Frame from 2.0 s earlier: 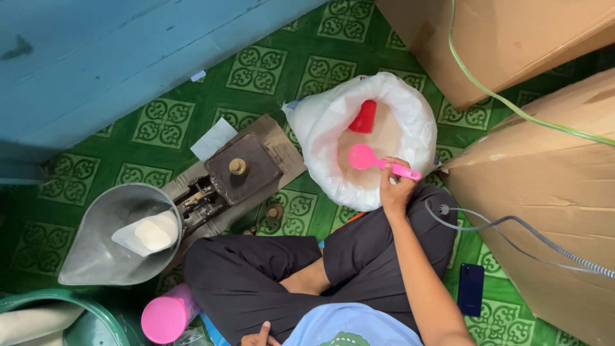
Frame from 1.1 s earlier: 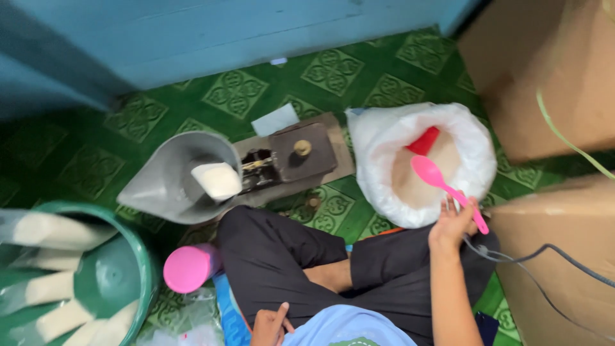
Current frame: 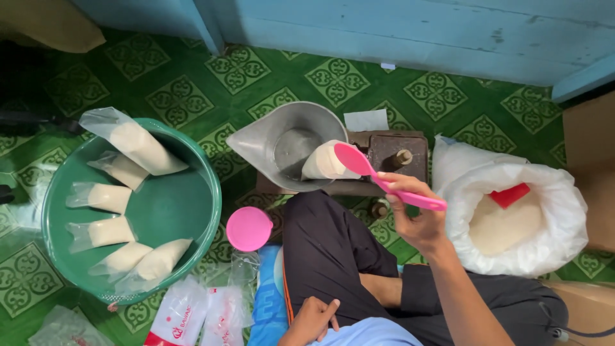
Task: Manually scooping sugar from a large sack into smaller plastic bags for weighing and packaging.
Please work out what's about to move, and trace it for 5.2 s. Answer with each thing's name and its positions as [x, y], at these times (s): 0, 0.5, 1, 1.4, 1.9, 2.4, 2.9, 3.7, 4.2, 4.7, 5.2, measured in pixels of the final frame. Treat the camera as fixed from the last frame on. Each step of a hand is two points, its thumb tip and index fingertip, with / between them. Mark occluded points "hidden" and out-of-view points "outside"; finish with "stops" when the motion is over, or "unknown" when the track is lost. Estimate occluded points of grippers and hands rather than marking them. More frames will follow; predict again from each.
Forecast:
pink plastic spoon: [382, 182] [366, 178] [370, 179] [380, 171] [385, 171] [387, 174] [388, 172] [404, 170] [473, 181] [552, 239] [565, 258]
left hand: [341, 299]/[335, 333] [338, 213]/[320, 189] [335, 187]/[317, 163] [336, 186]/[317, 164] [349, 187]/[323, 162] [357, 188]/[325, 162] [357, 184]/[323, 157] [353, 193]/[317, 167] [349, 251]/[324, 222] [347, 262]/[328, 235] [351, 260]/[331, 236]
right hand: [390, 195]/[389, 186] [368, 187]/[365, 179] [374, 181]/[375, 175] [398, 173]/[396, 167] [412, 173]/[407, 165] [411, 177]/[406, 169] [415, 175]/[409, 168] [439, 175]/[434, 168] [516, 196]/[507, 186] [582, 262]/[576, 256] [560, 266]/[562, 257]

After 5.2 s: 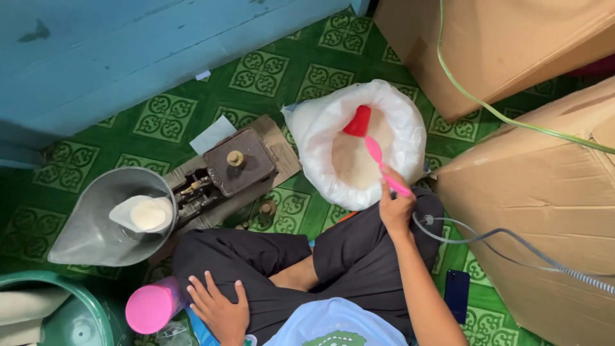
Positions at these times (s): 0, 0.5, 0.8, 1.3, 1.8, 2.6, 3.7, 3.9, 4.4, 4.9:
pink plastic spoon: [384, 169] [324, 172] [221, 199] [114, 254] [116, 242] [141, 218] [161, 206] [162, 206] [155, 210] [160, 207]
left hand: [237, 283]/[207, 275] [234, 287]/[203, 277] [219, 285]/[187, 276] [142, 256]/[91, 256] [140, 243]/[101, 235] [135, 240]/[118, 228] [126, 244]/[114, 229] [127, 247]/[117, 230] [155, 250]/[110, 232] [158, 254]/[107, 231]
right hand: [384, 179]/[383, 170] [356, 179]/[352, 172] [246, 203]/[244, 189] [118, 265]/[108, 257] [119, 246]/[113, 241] [152, 208]/[152, 202] [176, 194]/[174, 186] [175, 194]/[173, 187] [169, 200]/[168, 194] [176, 194]/[173, 189]

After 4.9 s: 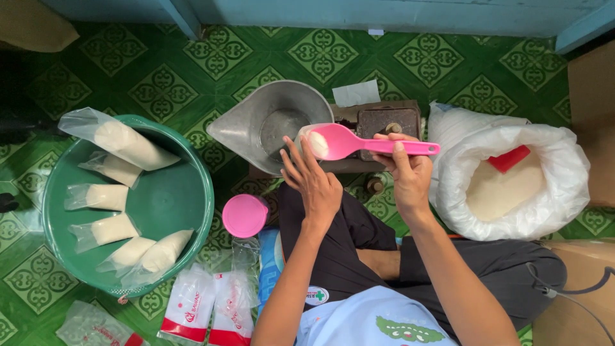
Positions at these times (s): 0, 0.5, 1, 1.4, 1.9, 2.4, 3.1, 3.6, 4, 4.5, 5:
pink plastic spoon: [369, 144] [387, 143] [415, 142] [435, 146] [503, 171] [558, 215] [569, 218] [517, 178] [439, 155] [351, 152] [335, 156]
left hand: [320, 181]/[300, 137] [318, 184]/[295, 150] [317, 197]/[292, 173] [322, 205]/[305, 182] [330, 224]/[316, 199] [332, 221]/[320, 199] [334, 223]/[322, 200] [329, 224]/[317, 200] [327, 223]/[321, 203] [311, 172]/[284, 146] [317, 162]/[294, 134]
right hand: [398, 142]/[390, 135] [422, 143]/[412, 134] [456, 146]/[445, 136] [480, 152]/[470, 141] [545, 189]/[537, 180] [560, 228]/[556, 227] [584, 230]/[583, 228] [550, 197]/[557, 198] [466, 161]/[481, 163] [355, 159]/[357, 155] [339, 162]/[334, 157]

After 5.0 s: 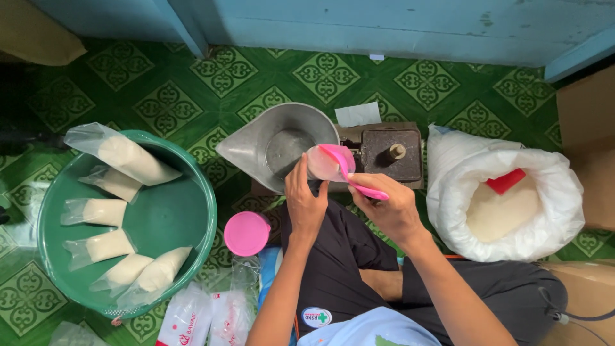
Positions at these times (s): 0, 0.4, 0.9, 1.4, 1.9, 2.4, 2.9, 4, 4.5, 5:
pink plastic spoon: [350, 179] [364, 169] [367, 169] [365, 170] [365, 165] [365, 167] [369, 165] [375, 164] [376, 165] [394, 164]
left hand: [326, 182]/[304, 155] [323, 180]/[307, 157] [315, 177]/[306, 161] [313, 175]/[307, 159] [312, 175]/[306, 159] [316, 174]/[308, 159] [318, 174]/[307, 158] [320, 177]/[312, 161] [322, 179]/[312, 162] [319, 190]/[307, 171]
right hand: [353, 184]/[349, 180] [372, 172]/[370, 164] [367, 179]/[375, 166] [371, 178]/[375, 166] [379, 171]/[384, 159] [376, 173]/[382, 162] [383, 170]/[388, 158] [393, 169]/[398, 157] [392, 170]/[396, 158] [416, 171]/[423, 160]

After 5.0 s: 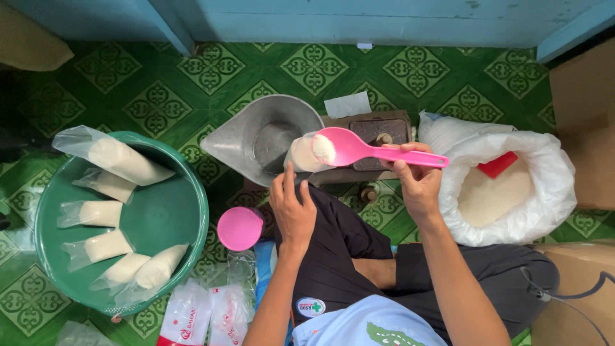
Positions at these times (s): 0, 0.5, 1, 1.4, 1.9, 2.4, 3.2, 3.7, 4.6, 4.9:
pink plastic spoon: [375, 152] [412, 156] [435, 167] [447, 169] [500, 194] [531, 225] [545, 224] [547, 225] [440, 169] [392, 156]
left hand: [303, 181]/[291, 163] [308, 216]/[306, 205] [312, 215]/[311, 205] [332, 232]/[331, 220] [363, 252]/[357, 229] [374, 251]/[366, 231] [376, 246]/[368, 219] [386, 232]/[365, 221] [374, 224]/[369, 220] [373, 224]/[369, 220]
right hand: [396, 158]/[403, 146] [436, 165]/[443, 152] [461, 177]/[468, 165] [476, 181]/[483, 169] [521, 214]/[529, 207] [547, 242]/[553, 239] [561, 244]/[566, 241] [559, 245]/[568, 243] [473, 182]/[478, 170] [412, 162]/[420, 153]

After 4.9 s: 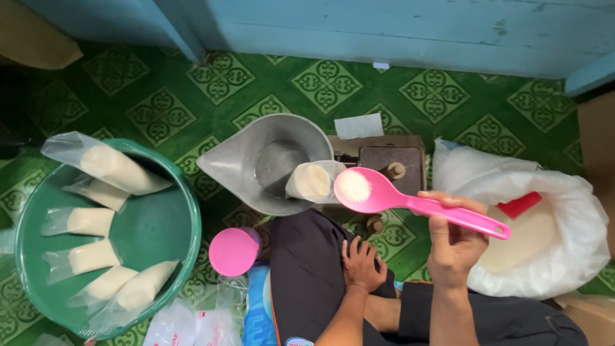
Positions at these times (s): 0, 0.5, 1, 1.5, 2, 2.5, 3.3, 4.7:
pink plastic spoon: [413, 203] [388, 192] [379, 190] [379, 190] [379, 192] [379, 192] [426, 194] [379, 195]
right hand: [437, 213]/[446, 203] [400, 199]/[411, 188] [390, 196]/[398, 187] [389, 198]/[396, 188] [386, 200]/[393, 191] [389, 200]/[396, 190] [460, 205]/[467, 193] [387, 203]/[392, 193]

